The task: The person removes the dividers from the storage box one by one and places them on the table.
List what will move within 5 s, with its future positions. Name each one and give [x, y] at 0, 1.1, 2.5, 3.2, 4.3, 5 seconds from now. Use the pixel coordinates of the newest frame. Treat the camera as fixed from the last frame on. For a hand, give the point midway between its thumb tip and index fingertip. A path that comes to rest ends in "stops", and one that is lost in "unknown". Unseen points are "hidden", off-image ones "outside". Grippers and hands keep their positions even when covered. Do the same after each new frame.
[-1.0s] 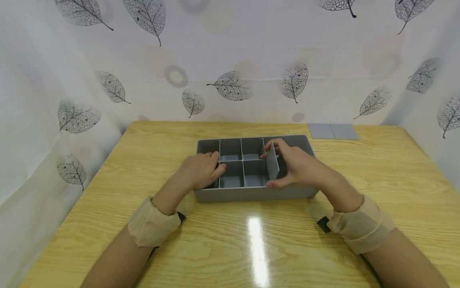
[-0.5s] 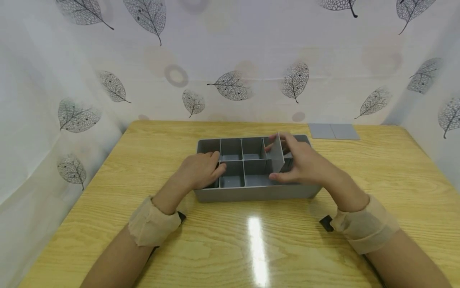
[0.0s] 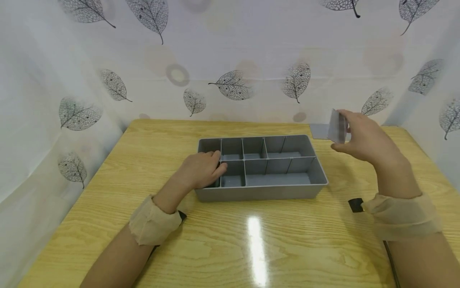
gray plastic storage box: [259, 168] [259, 167] [259, 168] [259, 168] [262, 172] [273, 182]
small gray divider: [336, 127] [332, 157] [329, 147] stops
small gray divider: [264, 148] [264, 148] [264, 148] [264, 148] [264, 148] [278, 159]
left hand: [221, 163] [221, 163] [221, 163] [221, 163] [225, 168] [234, 179]
right hand: [332, 130] [335, 162] [329, 153] [342, 136] [286, 154] [285, 171]

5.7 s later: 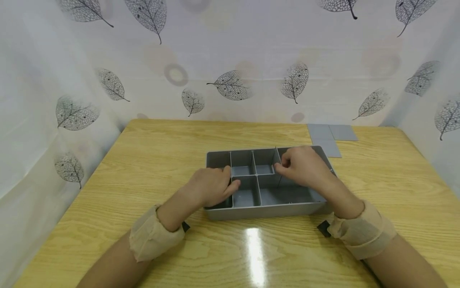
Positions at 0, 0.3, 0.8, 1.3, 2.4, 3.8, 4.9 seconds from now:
small gray divider: [277, 159] [278, 158] [279, 157] [279, 155] [280, 152] [346, 105] [356, 152]
right hand: [283, 170] [281, 171] [284, 170] [283, 170] [285, 171] [352, 130] [364, 156]

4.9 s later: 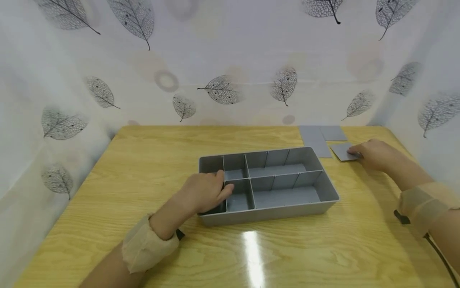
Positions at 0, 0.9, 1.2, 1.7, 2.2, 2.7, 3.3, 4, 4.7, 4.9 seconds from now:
right hand: [353, 155] [349, 155] [346, 145] [342, 144] [341, 153] [338, 155] [306, 148] [254, 207] [259, 204] [259, 203]

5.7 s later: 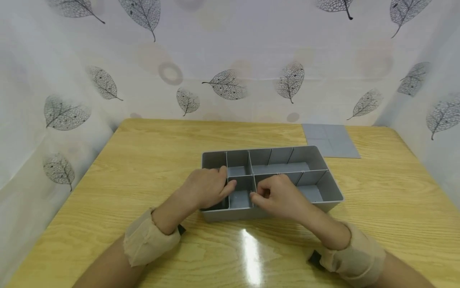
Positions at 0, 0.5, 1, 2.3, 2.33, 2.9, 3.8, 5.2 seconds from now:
small gray divider: [255, 189] [255, 187] [256, 185] [257, 181] [256, 181] [256, 180] [261, 179] [354, 137]
right hand: [259, 202] [262, 200] [256, 205] [261, 203] [261, 203] [262, 203] [271, 198] [363, 134]

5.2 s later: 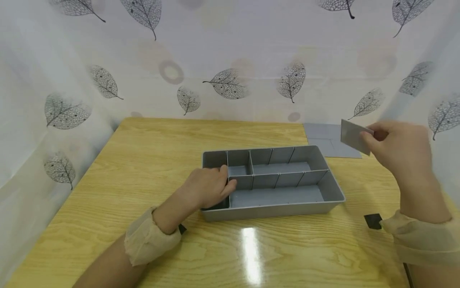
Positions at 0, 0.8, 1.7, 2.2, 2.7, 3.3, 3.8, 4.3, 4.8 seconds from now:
gray plastic storage box: [270, 182] [253, 177] [253, 177] [253, 177] [253, 177] [255, 179] [259, 188] stops
small gray divider: [356, 137] [338, 187] [328, 172] [327, 168] [328, 166] [332, 167] stops
small gray divider: [251, 162] [251, 162] [251, 162] [251, 162] [251, 162] [251, 162] [251, 162] [241, 169] [243, 165]
left hand: [227, 184] [215, 173] [214, 175] [214, 174] [213, 175] [217, 176] [219, 192] stops
right hand: [364, 134] [331, 183] [329, 175] [330, 170] [335, 164] [337, 147] [275, 171] [246, 183] [249, 178]

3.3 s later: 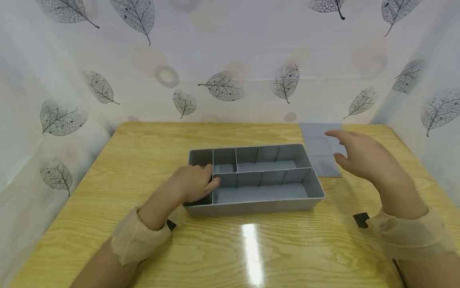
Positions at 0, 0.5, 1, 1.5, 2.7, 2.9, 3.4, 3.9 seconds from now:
gray plastic storage box: [252, 180] [256, 189] stops
small gray divider: [236, 160] [236, 160] [232, 172] [235, 168] [237, 166] stops
left hand: [213, 178] [216, 194] stops
right hand: [331, 146] [270, 172] [242, 184] [245, 179] stops

